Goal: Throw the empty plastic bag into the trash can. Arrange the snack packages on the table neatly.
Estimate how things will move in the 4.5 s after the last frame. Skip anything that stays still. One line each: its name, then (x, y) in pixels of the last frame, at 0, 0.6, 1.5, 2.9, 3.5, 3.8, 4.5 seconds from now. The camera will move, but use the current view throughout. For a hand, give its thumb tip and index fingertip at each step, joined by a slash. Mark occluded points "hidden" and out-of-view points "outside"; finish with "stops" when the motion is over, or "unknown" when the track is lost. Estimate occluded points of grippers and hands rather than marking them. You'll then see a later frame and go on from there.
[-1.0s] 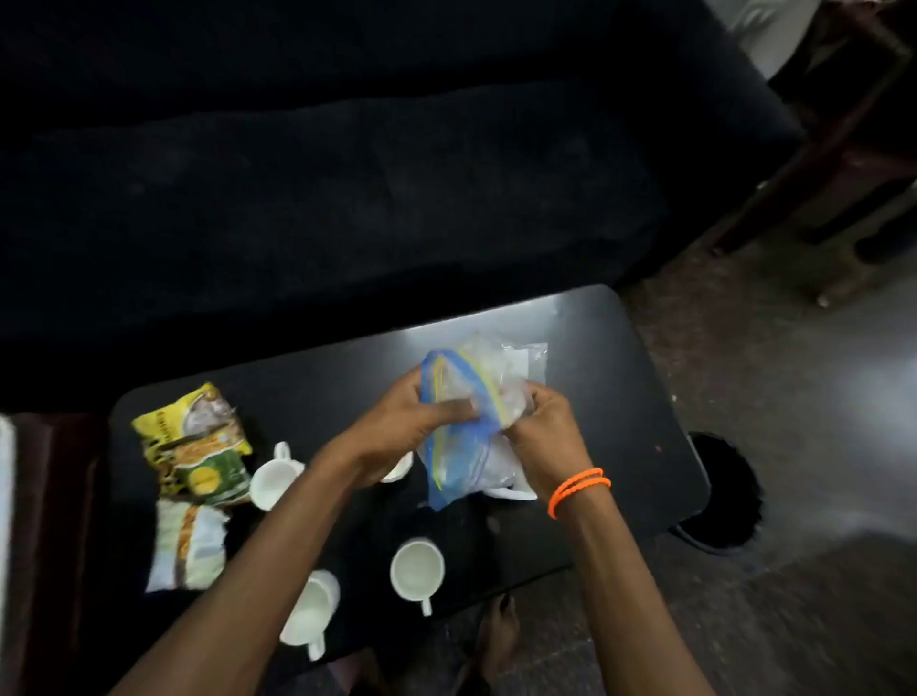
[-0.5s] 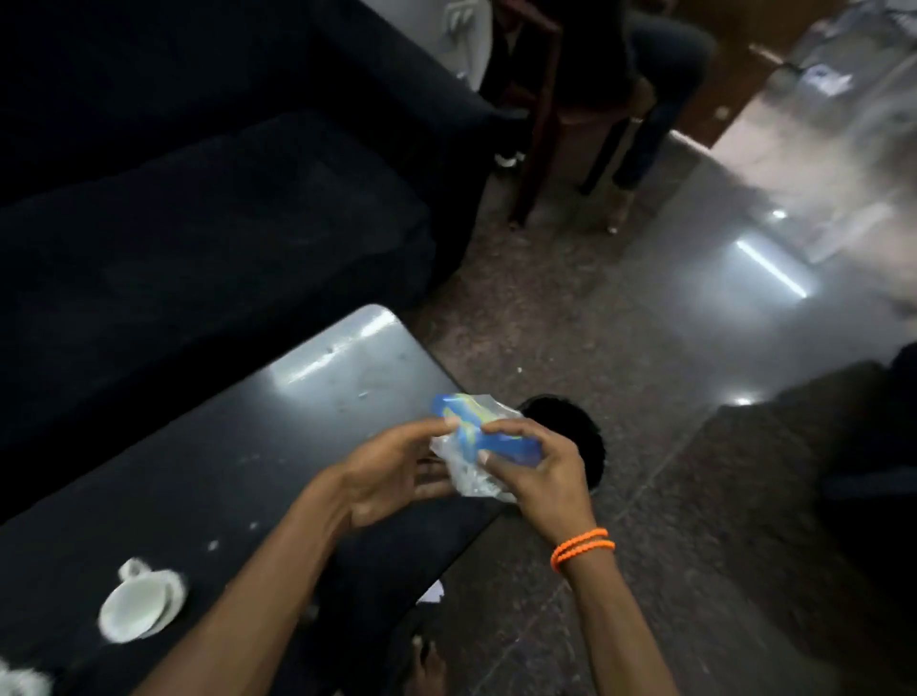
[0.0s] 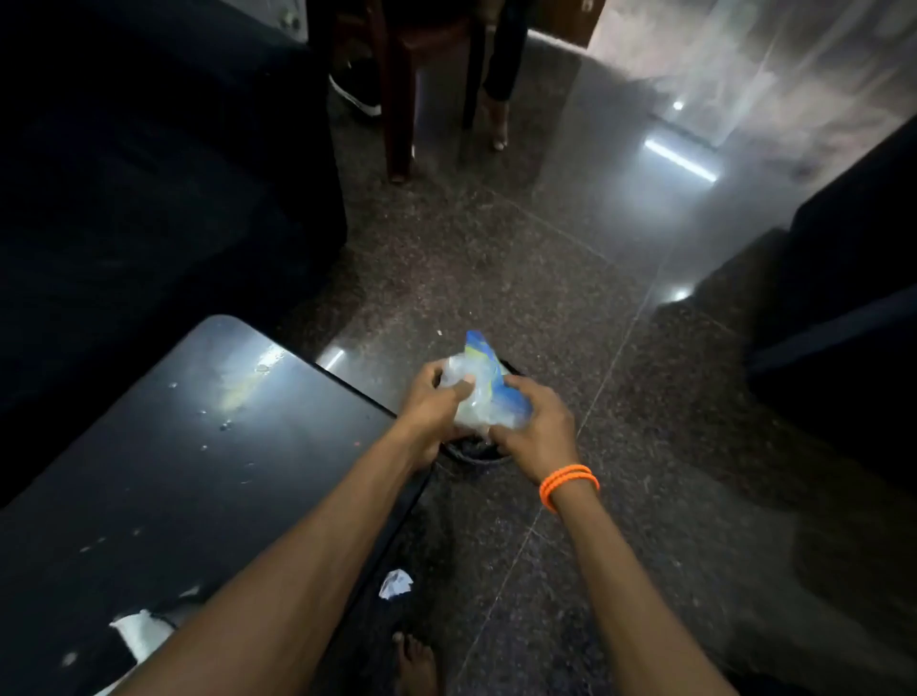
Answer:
clear plastic zip bag with blue strip: (481, 387) (474, 421) hidden hidden hidden hidden hidden
left hand: (473, 383)/(464, 375) (470, 390)/(471, 394) outside outside outside outside outside
right hand: (487, 434)/(504, 386) (498, 421)/(508, 377) outside outside outside outside outside

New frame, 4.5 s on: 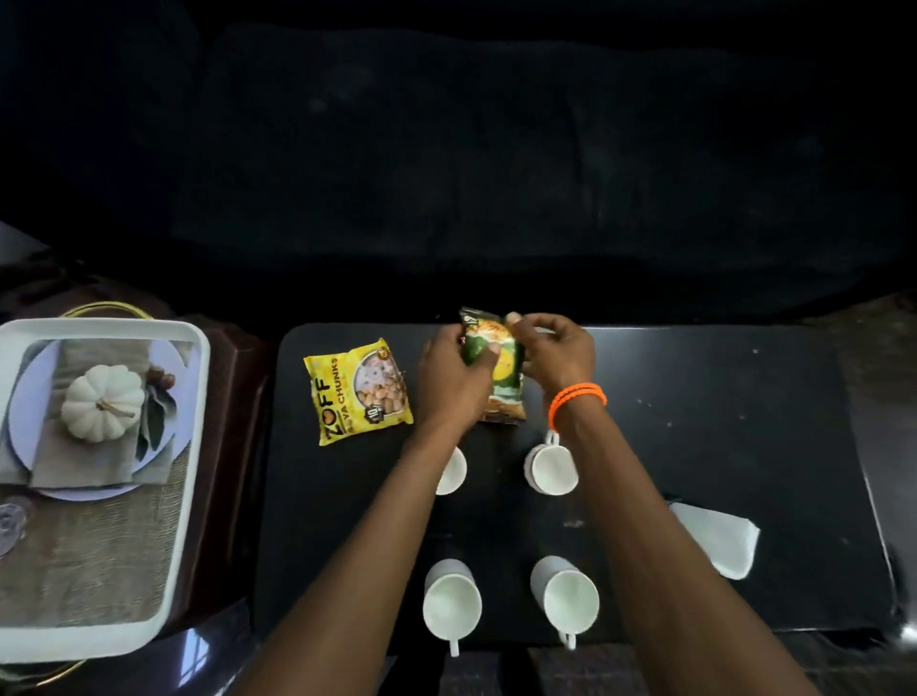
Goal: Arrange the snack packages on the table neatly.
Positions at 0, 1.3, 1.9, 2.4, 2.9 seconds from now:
green snack packet: (493, 364) (578, 378) stops
yellow soya chunks packet: (358, 390) (358, 390) (360, 389) (368, 378) (378, 379)
left hand: (493, 343)/(471, 331) (506, 389)/(500, 337) (327, 374)/(291, 358) (346, 364)/(350, 325) (366, 410)/(371, 349)
right hand: (509, 318)/(518, 326) (577, 405)/(578, 360) (415, 384)/(423, 353) (381, 408)/(411, 382) (411, 392)/(398, 348)

